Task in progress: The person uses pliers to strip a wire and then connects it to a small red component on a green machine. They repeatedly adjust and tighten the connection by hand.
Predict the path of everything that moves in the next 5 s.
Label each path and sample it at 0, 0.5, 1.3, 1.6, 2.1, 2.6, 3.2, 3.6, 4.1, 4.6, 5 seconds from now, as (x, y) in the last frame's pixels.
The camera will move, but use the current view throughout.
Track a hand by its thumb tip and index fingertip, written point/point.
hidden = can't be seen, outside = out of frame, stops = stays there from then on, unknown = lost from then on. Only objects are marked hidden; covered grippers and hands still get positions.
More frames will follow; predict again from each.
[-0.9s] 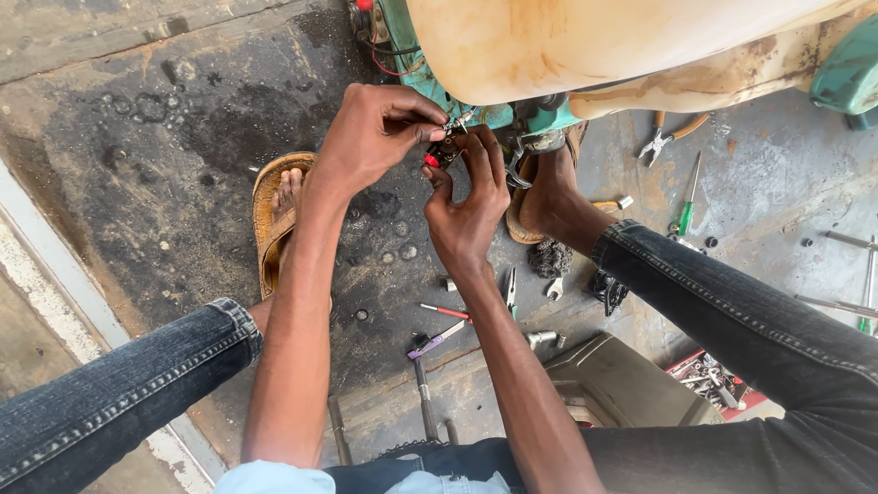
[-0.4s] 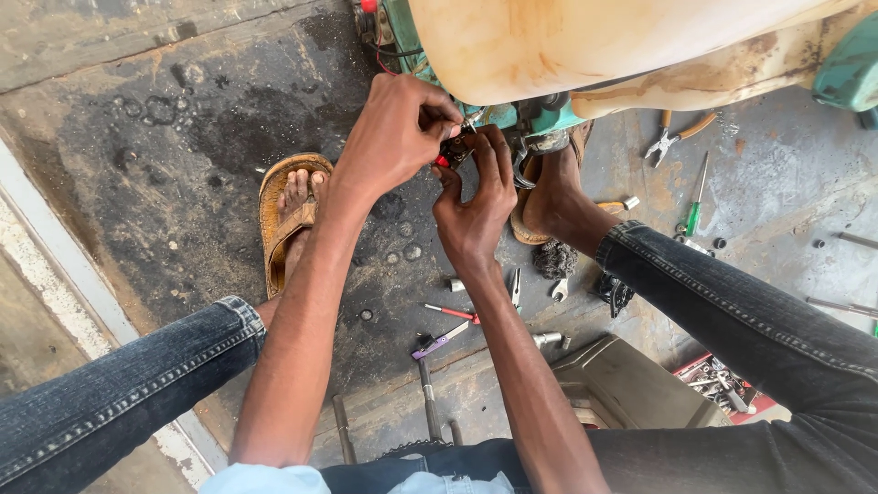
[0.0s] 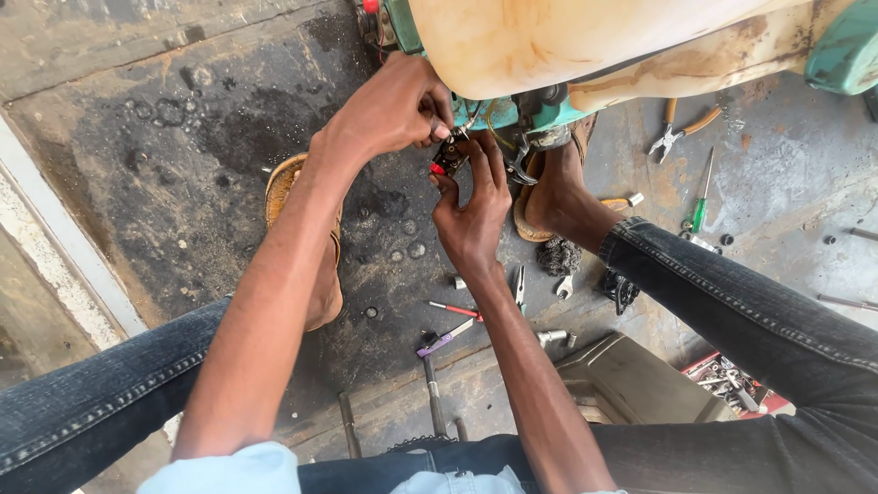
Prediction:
small black carburetor with red part: (449, 156) (451, 159) (458, 162) (462, 162) (458, 166) (458, 159) (455, 162) (455, 164) (454, 172) (447, 179) (449, 180)
left hand: (439, 130)/(447, 124) (448, 139)/(463, 117) (466, 146)/(497, 134) (462, 148)/(499, 135) (473, 151)/(497, 139) (453, 150)/(458, 132) (455, 156)/(458, 141) (434, 158)/(456, 142) (437, 158)/(454, 153) (437, 168)/(445, 166) (439, 165)/(447, 160)
right hand: (449, 175)/(464, 142) (451, 178)/(471, 143) (455, 182)/(479, 146) (460, 182)/(483, 143) (455, 188)/(472, 146) (453, 179)/(475, 140) (453, 180)/(472, 140) (456, 181)/(475, 142) (461, 193)/(470, 153) (455, 200)/(463, 158) (452, 200)/(464, 157)

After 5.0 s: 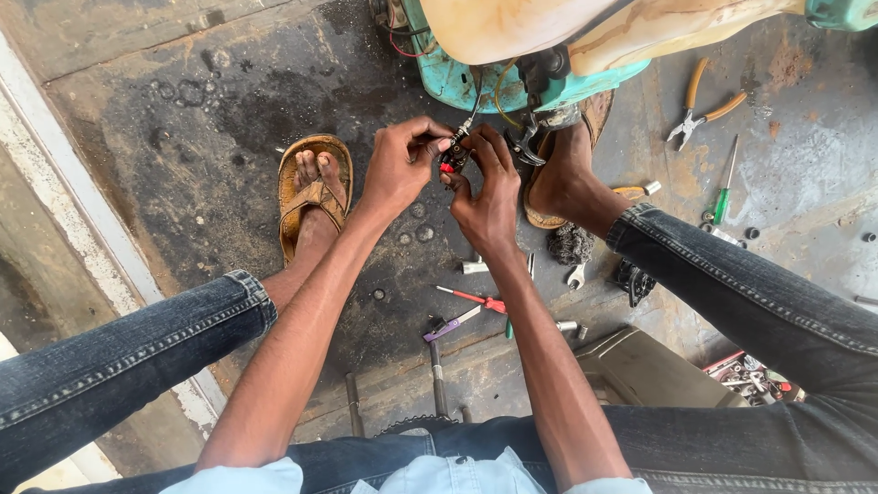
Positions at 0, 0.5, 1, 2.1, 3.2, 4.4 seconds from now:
left hand: (444, 142)/(452, 137) (446, 141)/(450, 139) (447, 145)/(448, 143) (446, 146)/(448, 140) (446, 126)/(450, 117) (448, 117)/(452, 107)
right hand: (457, 178)/(470, 134) (444, 174)/(466, 138) (441, 174)/(462, 139) (437, 174)/(464, 130) (436, 169)/(463, 121) (430, 170)/(456, 134)

